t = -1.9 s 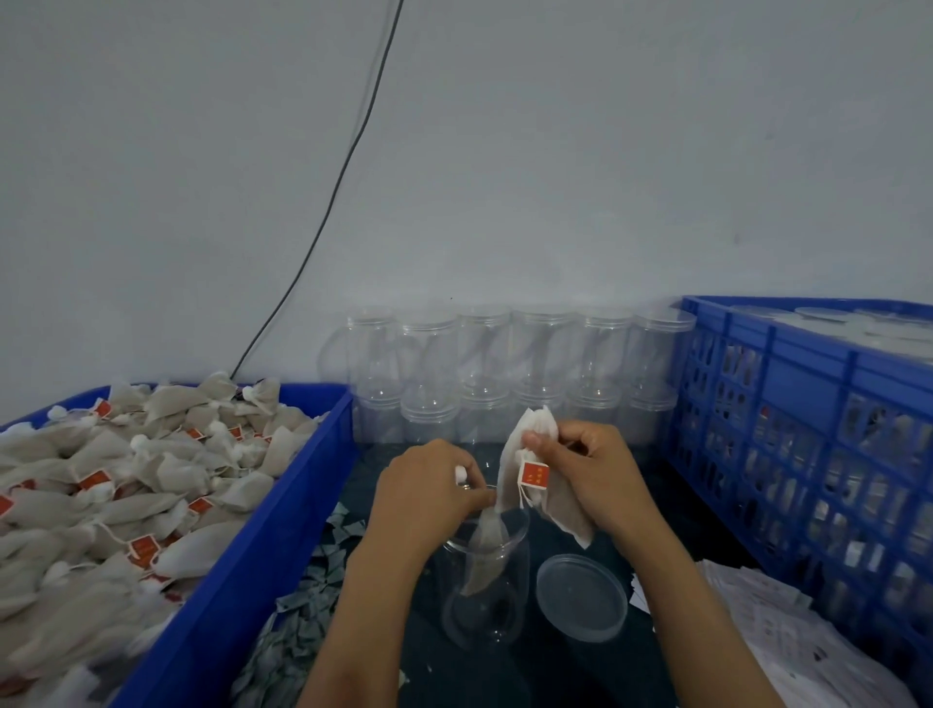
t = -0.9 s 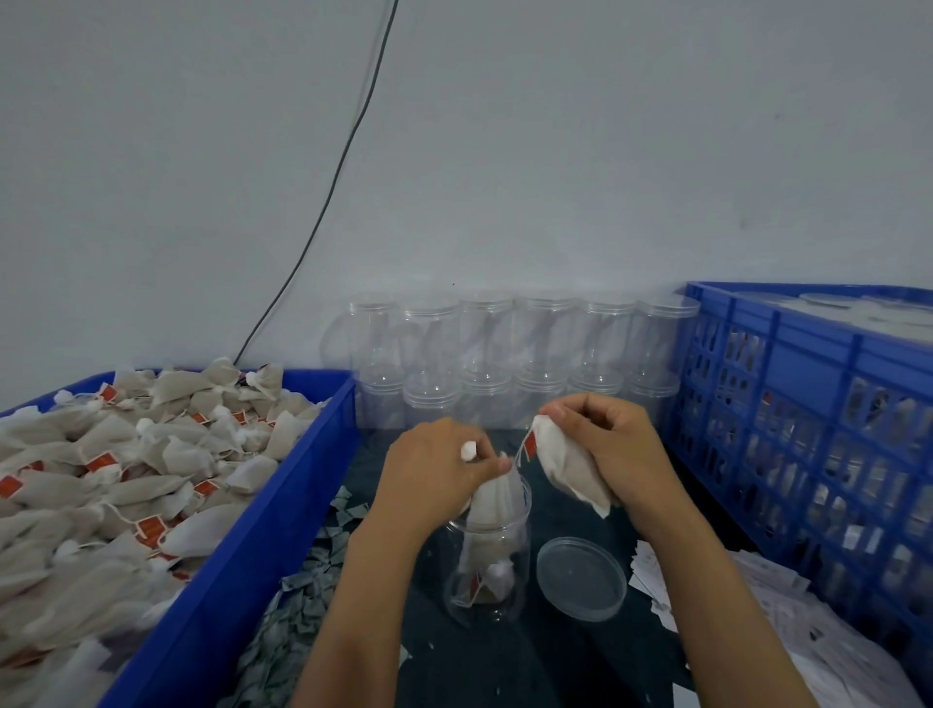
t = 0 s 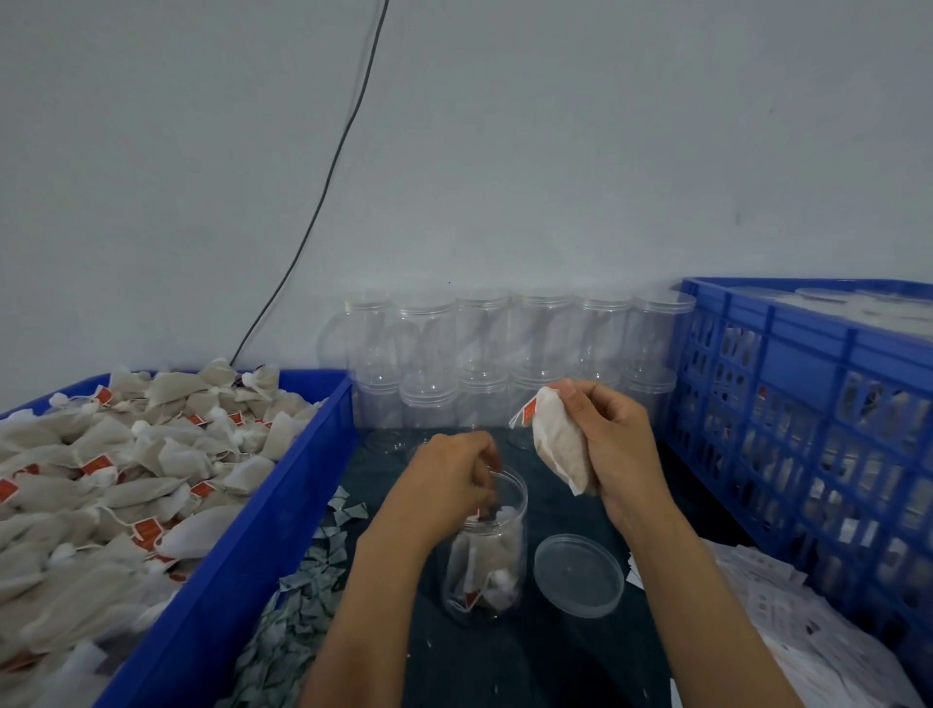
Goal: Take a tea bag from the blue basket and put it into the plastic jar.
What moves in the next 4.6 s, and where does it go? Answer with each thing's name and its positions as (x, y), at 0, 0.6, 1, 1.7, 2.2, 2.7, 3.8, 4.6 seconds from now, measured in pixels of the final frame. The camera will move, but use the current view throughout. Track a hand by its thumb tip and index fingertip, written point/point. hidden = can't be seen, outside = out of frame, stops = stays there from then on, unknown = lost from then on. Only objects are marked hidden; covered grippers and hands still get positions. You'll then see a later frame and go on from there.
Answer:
white tea bag with red tag: (491, 543) (463, 548) stops
white tea bag with red tag: (560, 439) (480, 465) (479, 474) (488, 501) (492, 531) stops
left hand: (494, 483)/(500, 462) (485, 425)/(474, 433) (475, 433)/(467, 441) (496, 458)/(488, 405) (501, 489)/(490, 484) (412, 423)/(452, 434) (361, 603)/(349, 574) (470, 452)/(465, 443)
right hand: (560, 379)/(545, 390) (509, 406)/(487, 407) (509, 445)/(503, 421) (509, 438)/(496, 441) (519, 480)/(493, 472) (546, 454)/(498, 438) (580, 520)/(545, 488) (566, 556)/(547, 529)

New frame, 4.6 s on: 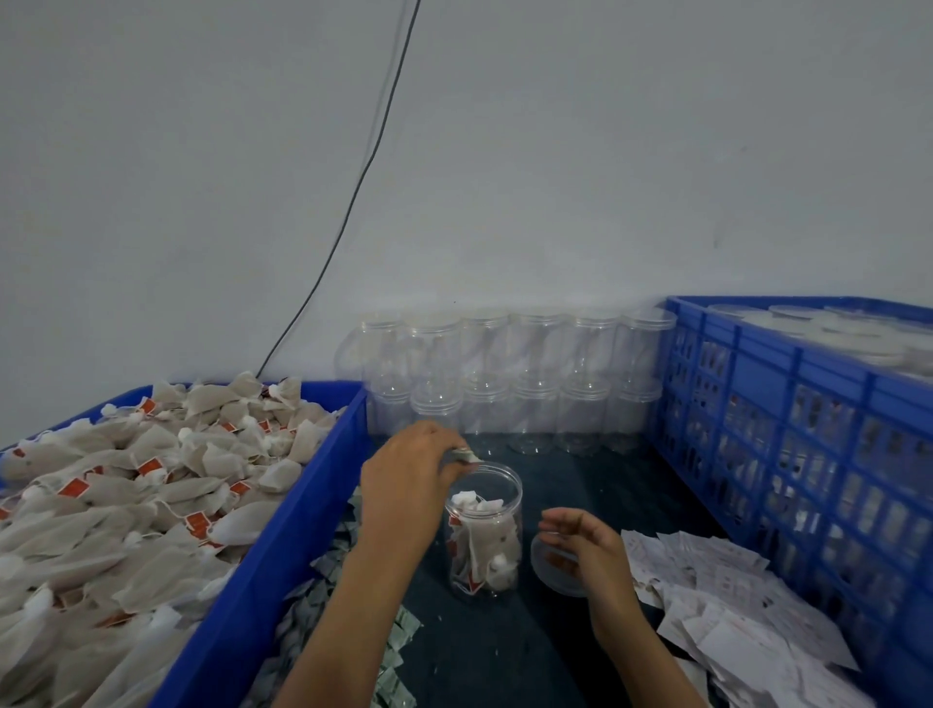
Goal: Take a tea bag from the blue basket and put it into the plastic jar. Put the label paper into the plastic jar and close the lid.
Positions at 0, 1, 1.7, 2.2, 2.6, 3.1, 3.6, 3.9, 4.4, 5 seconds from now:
clear round lid: (563, 563) (563, 563) (563, 563) (563, 563) (563, 563) (563, 563) (563, 563) (563, 563) (563, 563) (559, 527)
small green sachet: (465, 455) (505, 553) (502, 549) (503, 549) (501, 548) (504, 549) (506, 549) (505, 549) (500, 548) (506, 558)
white paper label: hidden hidden (627, 549) (631, 551) (634, 555) (614, 492) (487, 489) (485, 502) (484, 496) (498, 500)
left hand: (474, 453)/(470, 445) (516, 518)/(478, 456) (522, 557)/(451, 467) (524, 559)/(452, 467) (524, 558)/(451, 467) (524, 567)/(445, 469) (519, 566)/(456, 481) (521, 565)/(455, 477) (521, 564)/(455, 478) (519, 578)/(463, 490)
right hand: (559, 544)/(542, 521) (598, 554)/(622, 540) (622, 552)/(633, 551) (634, 547)/(641, 548) (678, 560)/(653, 545) (633, 490)/(633, 494) (495, 464)/(496, 474) (489, 476)/(493, 469) (543, 490)/(554, 474) (536, 559)/(573, 464)

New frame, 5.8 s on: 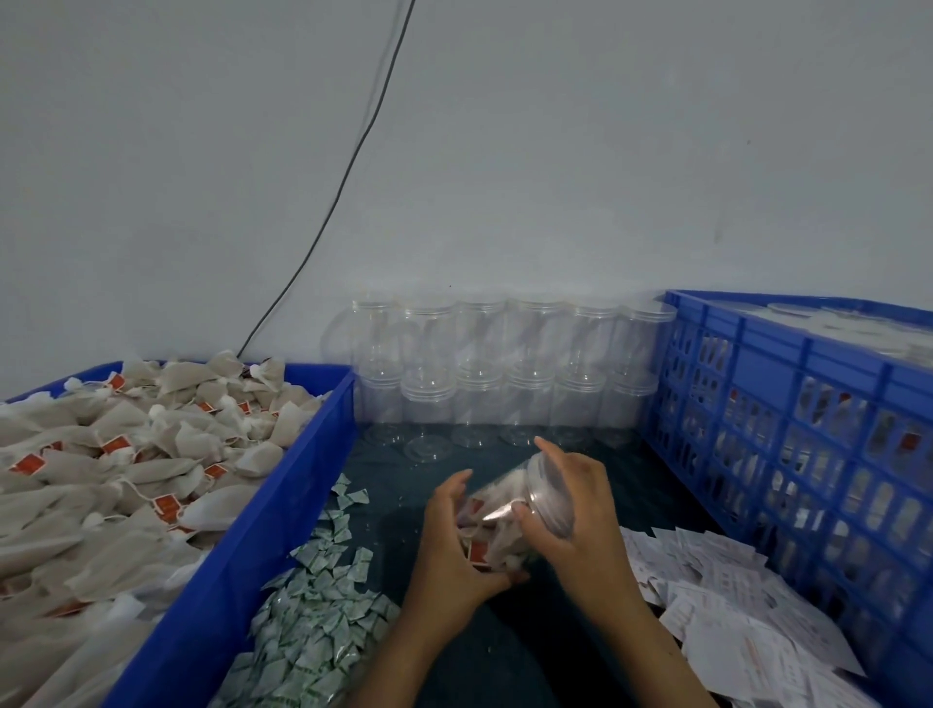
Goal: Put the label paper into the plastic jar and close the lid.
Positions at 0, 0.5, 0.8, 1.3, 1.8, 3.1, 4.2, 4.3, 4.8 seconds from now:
clear plastic jar: (509, 515) (492, 513) (504, 517) (500, 516) (497, 515) (503, 525) (560, 416) (586, 412) (758, 313)
clear round lid: (551, 493) (551, 493) (548, 490) (555, 492) (549, 491) (564, 510) (594, 356) (617, 341) (781, 251)
left hand: (530, 579)/(478, 472) (471, 493)/(490, 500) (472, 487)/(517, 516) (474, 493)/(508, 510) (474, 494)/(510, 513) (489, 500)/(476, 493) (504, 403)/(568, 420) (536, 401)/(576, 426) (713, 302)/(704, 267)
right hand: (515, 503)/(536, 439) (554, 465)/(543, 427) (540, 489)/(522, 432) (546, 485)/(539, 437) (543, 474)/(536, 429) (550, 477)/(543, 450) (539, 401)/(571, 378) (562, 386)/(602, 363) (708, 283)/(783, 276)

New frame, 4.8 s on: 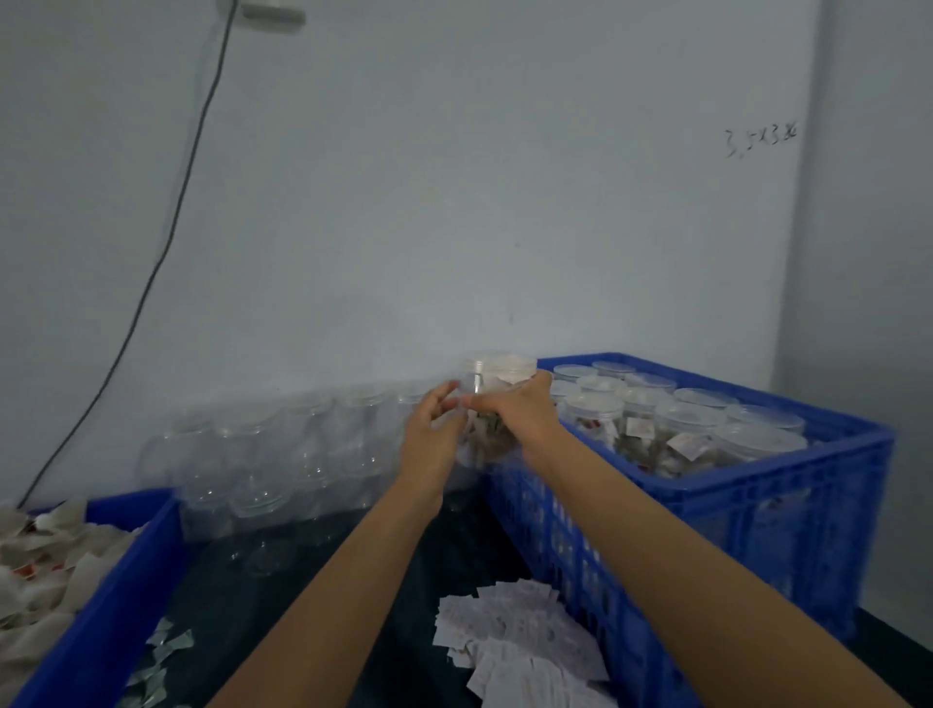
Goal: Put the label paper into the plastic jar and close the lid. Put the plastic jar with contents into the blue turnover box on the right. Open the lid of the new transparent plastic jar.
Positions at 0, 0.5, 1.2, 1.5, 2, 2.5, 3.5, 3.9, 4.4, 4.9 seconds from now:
clear plastic jar: (499, 412) (619, 384) (626, 439) (631, 441) hidden hidden hidden hidden hidden hidden
clear round lid: (503, 366) (621, 341) (628, 421) (632, 420) hidden hidden hidden hidden hidden hidden
clear plastic jar: (252, 461) (252, 461) (252, 461) (252, 461) (252, 461) (252, 461) (269, 455) (287, 526) (324, 601) (327, 613)
clear round lid: (245, 422) (245, 422) (245, 422) (245, 422) (245, 422) (245, 422) (267, 419) (293, 486) (329, 559) (340, 574)
left hand: (462, 411)/(458, 380) (571, 399)/(582, 367) (599, 432)/(601, 423) (606, 436)/(610, 409) (480, 429)/(486, 419) (272, 496)/(274, 478) (270, 476)/(240, 461) (305, 568)/(252, 533) (359, 655)/(308, 588) (347, 682)/(320, 597)
right hand: (458, 395)/(521, 374) (585, 365)/(638, 348) (612, 455)/(657, 424) (645, 443)/(671, 389) (520, 377)/(501, 379) (362, 467)/(350, 466) (277, 481)/(298, 444) (293, 573)/(306, 526) (301, 580)/(353, 526) (312, 587)/(346, 548)

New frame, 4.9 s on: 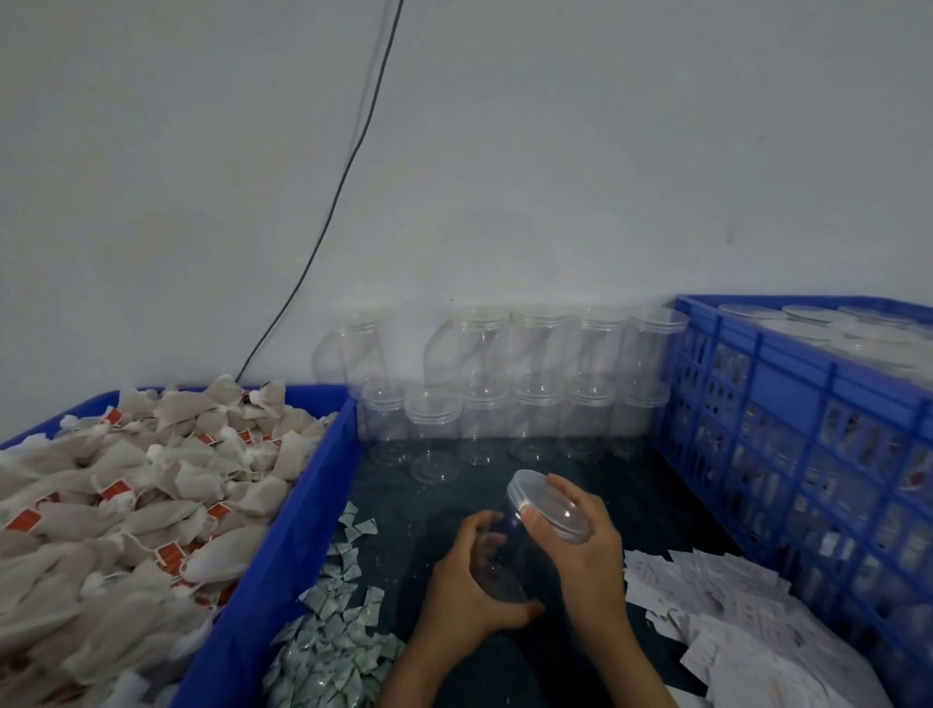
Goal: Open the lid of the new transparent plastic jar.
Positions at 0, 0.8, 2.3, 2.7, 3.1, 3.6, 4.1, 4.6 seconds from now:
clear plastic jar: (525, 542) (520, 558) (515, 537) (529, 555) (527, 557) (521, 560) (477, 536) (501, 559)
clear round lid: (550, 505) (539, 512) (540, 494) (546, 490) (542, 485) (562, 482) (574, 543) (580, 545)
left hand: (544, 619)/(507, 522) (546, 632)/(517, 536) (547, 609)/(489, 510) (528, 606)/(512, 538) (526, 585)/(524, 546) (533, 607)/(507, 535) (506, 585)/(458, 522) (523, 620)/(477, 536)
right hand: (516, 511)/(544, 477) (503, 519)/(513, 485) (539, 502)/(584, 443) (549, 506)/(568, 450) (578, 494)/(564, 457) (566, 494)/(571, 461) (534, 581)/(583, 481) (561, 511)/(589, 552)

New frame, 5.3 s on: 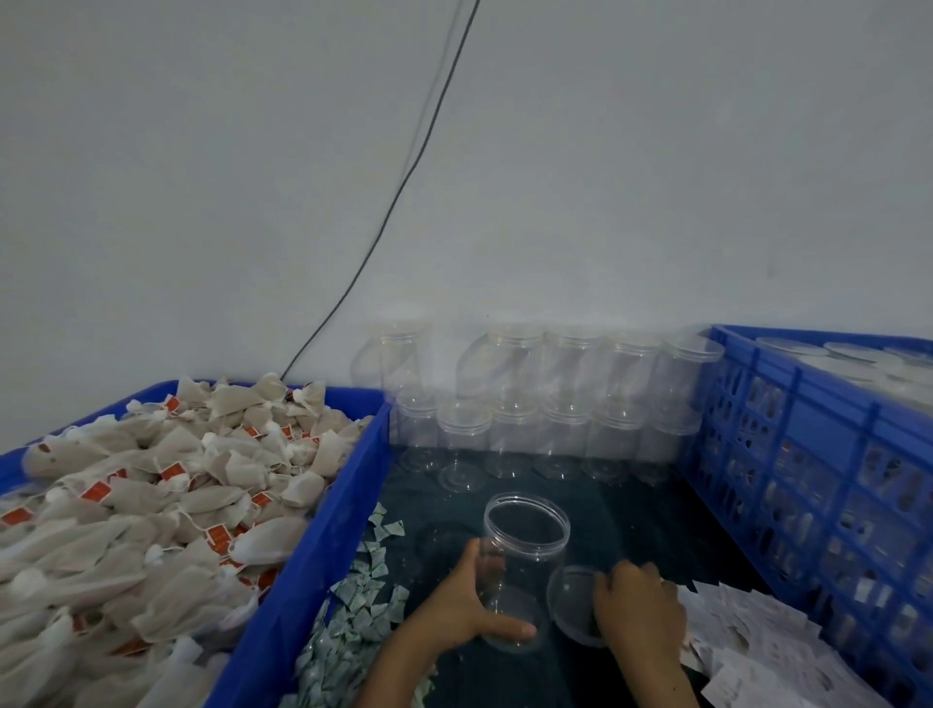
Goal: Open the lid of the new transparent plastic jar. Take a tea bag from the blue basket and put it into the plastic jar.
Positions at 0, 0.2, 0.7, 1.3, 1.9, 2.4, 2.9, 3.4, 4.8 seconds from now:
clear plastic jar: (520, 574) (518, 575) (498, 576) stops
bunch of white tea bags with red tags: hidden hidden hidden hidden (236, 459) (276, 450) (269, 445) (279, 464) (364, 406)
left hand: (536, 634)/(506, 544) (526, 641)/(504, 545) (444, 494)/(449, 474) (209, 490)/(218, 465) (207, 454)/(210, 459) (218, 505)/(216, 479) (229, 425)/(206, 454) (216, 454)/(234, 457) (200, 511)/(204, 506)
right hand: (606, 565)/(611, 579) (598, 543)/(584, 539) (522, 439)/(498, 440) (314, 469)/(279, 472) (238, 468)/(250, 468) (280, 429)/(282, 431) (296, 421)/(288, 421) (267, 438)/(276, 432) (330, 367)/(337, 359)

